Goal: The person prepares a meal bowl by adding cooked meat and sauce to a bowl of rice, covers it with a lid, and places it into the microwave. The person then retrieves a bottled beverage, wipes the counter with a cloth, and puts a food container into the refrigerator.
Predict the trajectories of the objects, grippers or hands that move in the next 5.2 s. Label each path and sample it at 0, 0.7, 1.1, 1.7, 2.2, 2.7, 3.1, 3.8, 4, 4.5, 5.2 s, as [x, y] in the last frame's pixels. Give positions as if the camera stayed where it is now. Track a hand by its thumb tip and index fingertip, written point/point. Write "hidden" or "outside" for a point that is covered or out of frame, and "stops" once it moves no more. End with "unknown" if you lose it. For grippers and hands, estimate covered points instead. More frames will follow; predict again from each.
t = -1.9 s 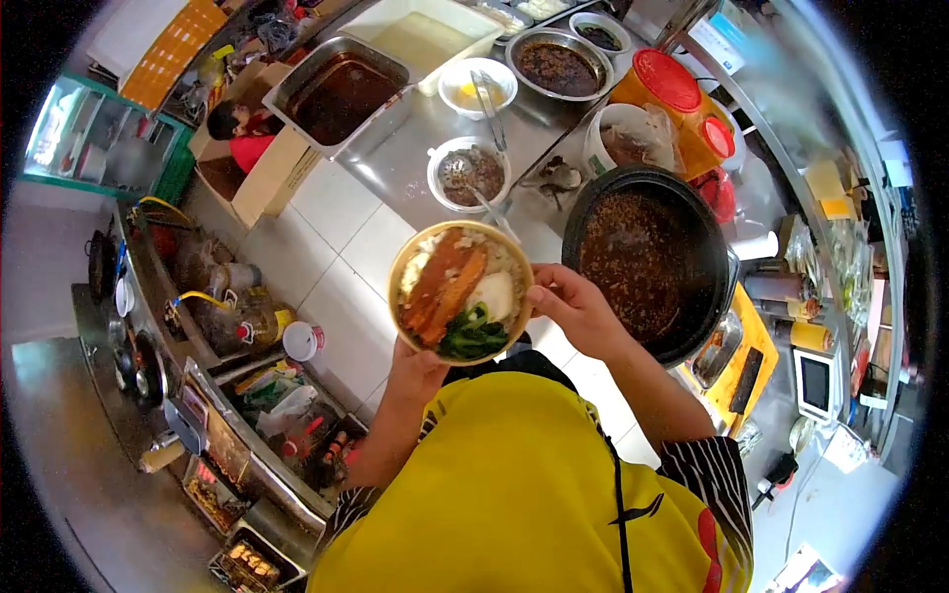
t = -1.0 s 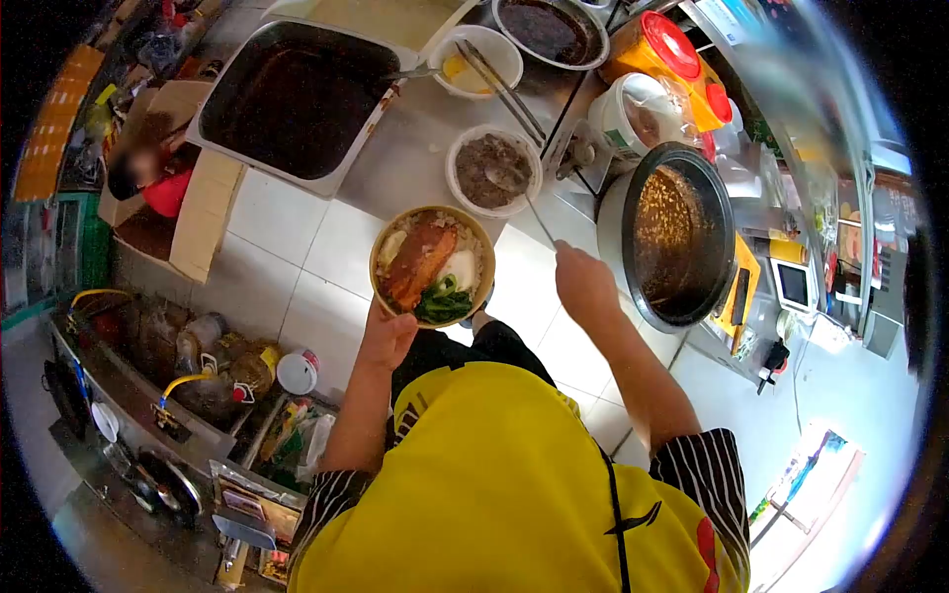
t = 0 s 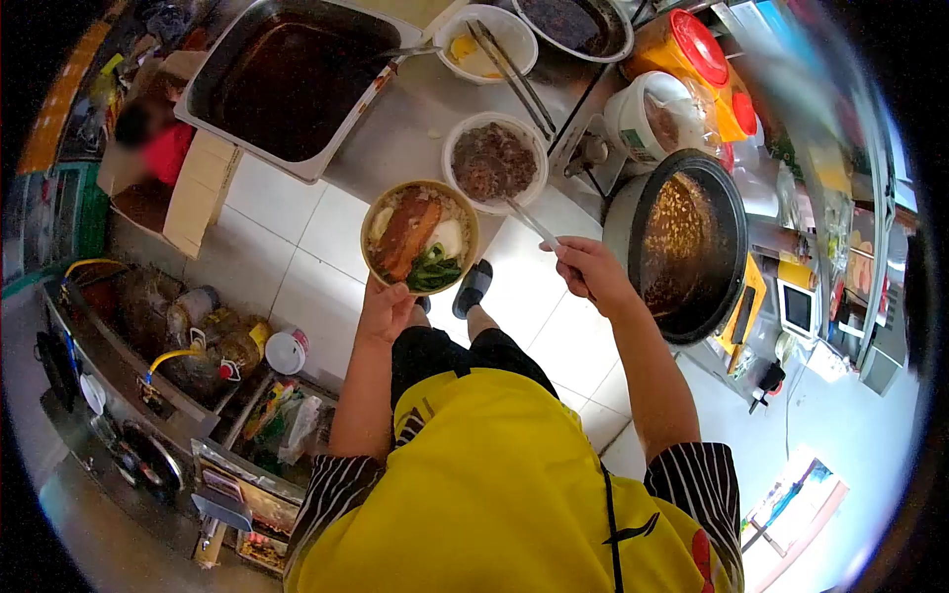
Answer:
paper bowl of rice, meat and greens: [420, 237] [420, 208] [416, 212] [409, 223] [410, 222] [415, 213] [414, 209] [397, 217] [384, 228] [312, 259] [229, 254]
metal slotted spoon: [525, 218] [516, 226] [515, 214] [508, 205] [513, 213] [502, 226] [502, 235] [543, 210] [520, 208] stops
long metal ladle: [408, 52] [408, 52] [408, 52] [408, 52] [408, 52] [408, 52] [408, 52] [408, 52] [408, 52] [408, 52] [374, 22]
left hand: [407, 284]/[400, 245] [405, 263]/[398, 220] [397, 263]/[402, 219] [394, 268]/[390, 231] [396, 265]/[390, 229] [397, 264]/[392, 219] [395, 266]/[390, 218] [379, 274]/[379, 224] [367, 287]/[365, 238] [293, 327]/[299, 269] [222, 325]/[221, 279]
right hand: [561, 247]/[546, 249] [570, 314]/[560, 284] [560, 312]/[553, 290] [532, 258]/[532, 236] [546, 253]/[531, 252] [565, 304]/[552, 274] [564, 320]/[551, 290] [571, 282]/[562, 271] [545, 238]/[539, 238] [538, 224]/[553, 193] [379, 5]/[383, 16]

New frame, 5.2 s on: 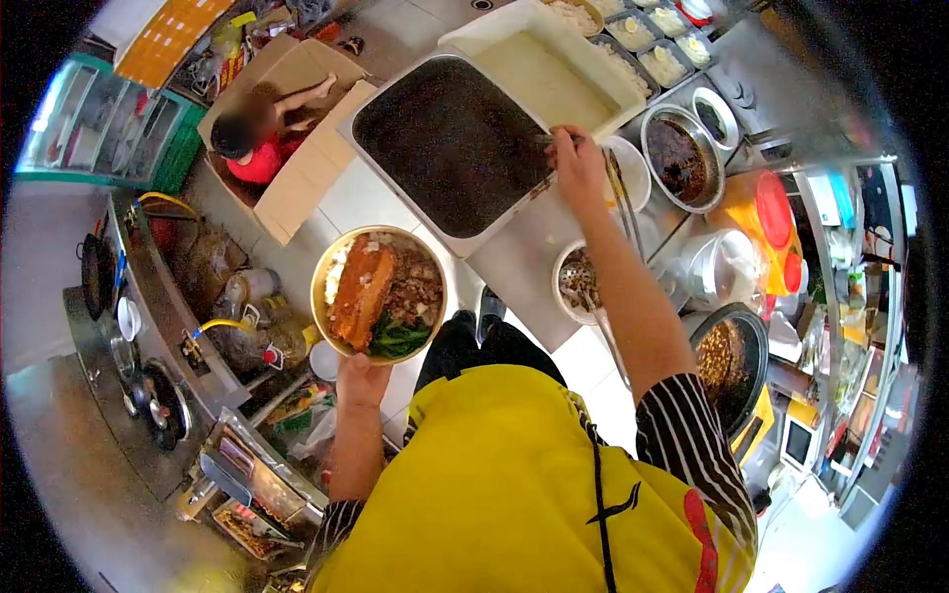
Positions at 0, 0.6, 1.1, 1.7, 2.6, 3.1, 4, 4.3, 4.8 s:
paper bowl of rice, meat and greens: [380, 294] [337, 200] [335, 165] [355, 160] [399, 152] [406, 154] [406, 152] [405, 152] [399, 137]
long metal ladle: [546, 141] [513, 196] [504, 201] [527, 197] [482, 148] [462, 141] [512, 146] [507, 141] [476, 165]
left hand: [363, 352]/[357, 307] [301, 253]/[320, 216] [298, 205]/[320, 175] [322, 198]/[339, 170] [363, 188]/[381, 154] [373, 190]/[389, 156] [367, 184]/[389, 154] [368, 187]/[387, 154] [367, 172]/[385, 142]
right hand: [557, 132]/[553, 137] [546, 182]/[536, 185] [571, 215]/[563, 212] [608, 214]/[598, 211] [583, 148]/[567, 148] [533, 144]/[521, 145] [591, 215]/[578, 207] [573, 227]/[566, 214] [538, 265]/[531, 256]

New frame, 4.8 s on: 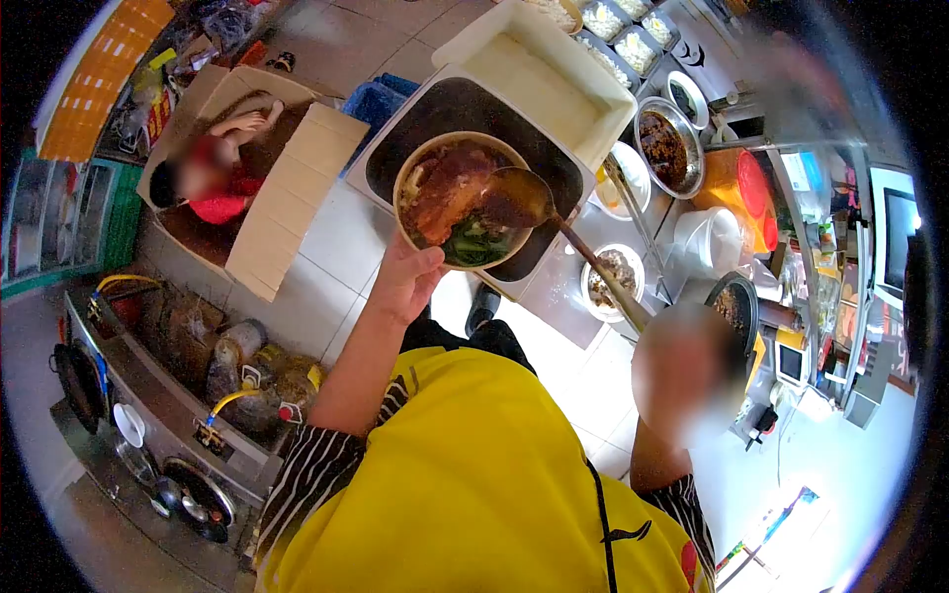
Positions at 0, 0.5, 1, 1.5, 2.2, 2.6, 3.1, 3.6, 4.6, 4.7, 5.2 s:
paper bowl of rice, meat and greens: [463, 200] [461, 191] [460, 188] [460, 191] [459, 188] [441, 179] [392, 210] [394, 222] [403, 232] [402, 235] [402, 247]
long metal ladle: [574, 239] [574, 258] [566, 272] [563, 272] [584, 244] [612, 230] [565, 216] [524, 255] [573, 237] [590, 222] [594, 184]
left hand: [444, 252]/[436, 202] [436, 242]/[434, 194] [435, 240]/[433, 190] [435, 242]/[432, 191] [434, 239]/[435, 189] [412, 233]/[415, 184] [366, 268]/[366, 217] [367, 282]/[367, 230] [375, 296]/[376, 237] [375, 299]/[374, 240] [377, 308]/[375, 254]
right hand: [680, 354]/[667, 342] [625, 398]/[638, 401] [602, 430]/[618, 421] [603, 424]/[618, 415] [696, 330]/[687, 324] [691, 323]/[687, 313] [589, 232]/[582, 229] [522, 284]/[529, 274] [585, 253]/[584, 248] [610, 230]/[610, 223] [624, 184]/[625, 184]

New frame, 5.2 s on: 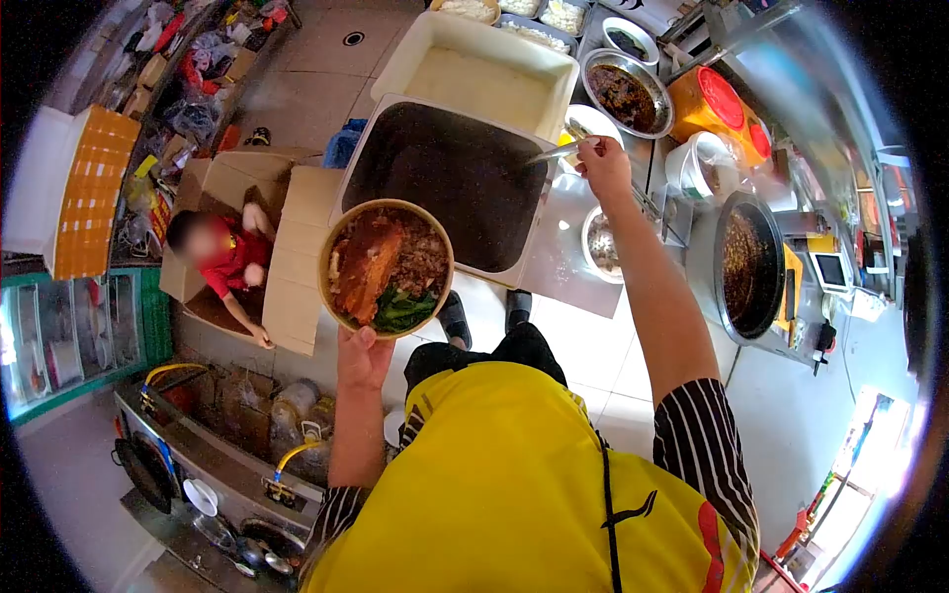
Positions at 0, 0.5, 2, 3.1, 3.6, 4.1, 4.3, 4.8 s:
paper bowl of rice, meat and greens: [385, 268] [459, 254] [801, 407] [816, 336] stops
left hand: [371, 327]/[364, 282] [439, 315]/[428, 262] [806, 409]/[804, 401] [815, 349]/[813, 341] [803, 335]/[802, 331] [815, 328]/[813, 328] [876, 283]/[875, 281] unknown
right hand: [582, 142]/[587, 142] [620, 227]/[611, 234] [804, 426]/[797, 418] [820, 354]/[815, 352] [801, 343]/[801, 339] [807, 349]/[806, 345] [825, 355]/[824, 351] [813, 379]/[812, 376]

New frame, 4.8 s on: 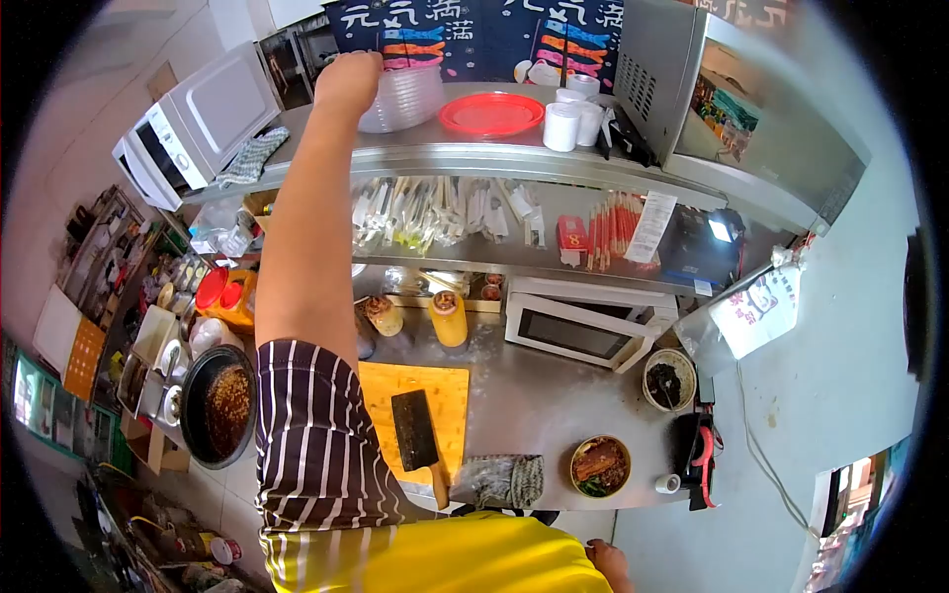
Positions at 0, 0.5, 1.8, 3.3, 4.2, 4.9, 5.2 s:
clear plastic lid: hidden [386, 82] [579, 480] [512, 459] [486, 450] [286, 437] [317, 495]
clear plastic lid: hidden [386, 86] [579, 480] [512, 459] [486, 450] [298, 251] [280, 151]
left hand: [375, 71]/[375, 69] [382, 71]/[378, 70] [513, 502]/[522, 498] [552, 495]/[538, 477] [518, 476]/[513, 466] [259, 492]/[263, 491] [296, 526]/[302, 527]
right hand: [585, 550]/[590, 544] [583, 547]/[589, 542] [612, 421]/[605, 418] [558, 479]/[546, 477] [533, 467]/[524, 460] [349, 236]/[355, 239] [292, 152]/[294, 160]

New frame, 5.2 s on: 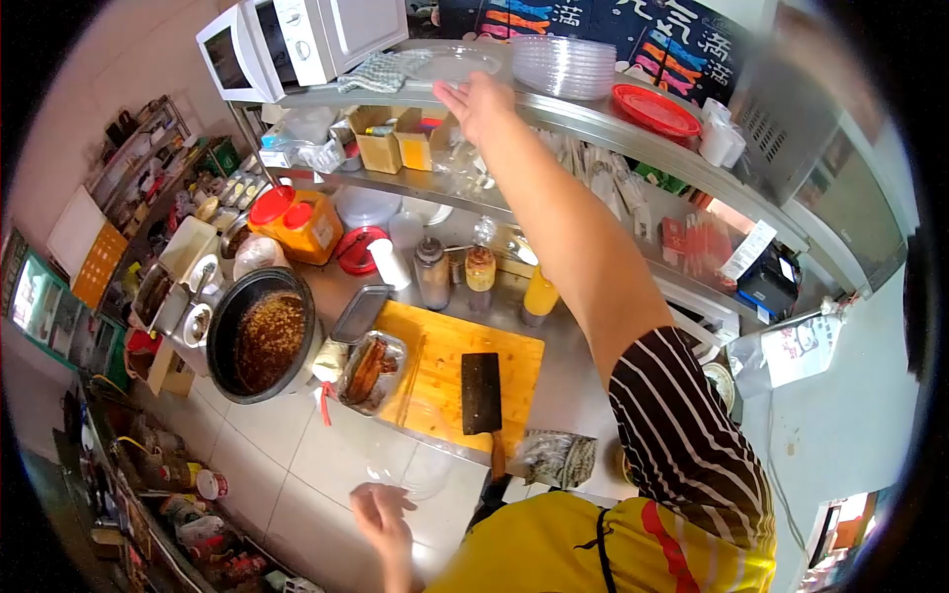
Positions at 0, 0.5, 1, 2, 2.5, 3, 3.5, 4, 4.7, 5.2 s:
paper bowl of rice, meat and greens: [624, 463] [624, 463] [624, 463] [631, 459] [633, 458] [698, 452] [711, 458] [704, 431] [645, 304] [646, 305]
clear plastic lid: [408, 452] [497, 436] [653, 470] [638, 458] [640, 459] [703, 453] [717, 459] [709, 429] hidden hidden
white microwave door: [653, 329] [653, 329] [653, 329] [653, 329] [653, 329] [653, 329] [659, 325] [635, 354] [602, 360] [611, 358]
left hand: [376, 488]/[381, 489] [451, 458]/[454, 462] [632, 452]/[629, 455] [625, 446]/[617, 445] [610, 442]/[610, 434] [699, 423]/[688, 418] [727, 372]/[736, 348] [684, 425]/[695, 400] [626, 448]/[638, 419] [637, 444]/[651, 416]
right hand: [472, 71]/[465, 81] [522, 322]/[529, 328] [680, 474]/[673, 471] [655, 466]/[651, 462] [666, 479]/[659, 475] [712, 481]/[706, 463] [719, 490]/[714, 473] [720, 456]/[711, 442] [667, 298]/[661, 297] [659, 309]/[656, 310]

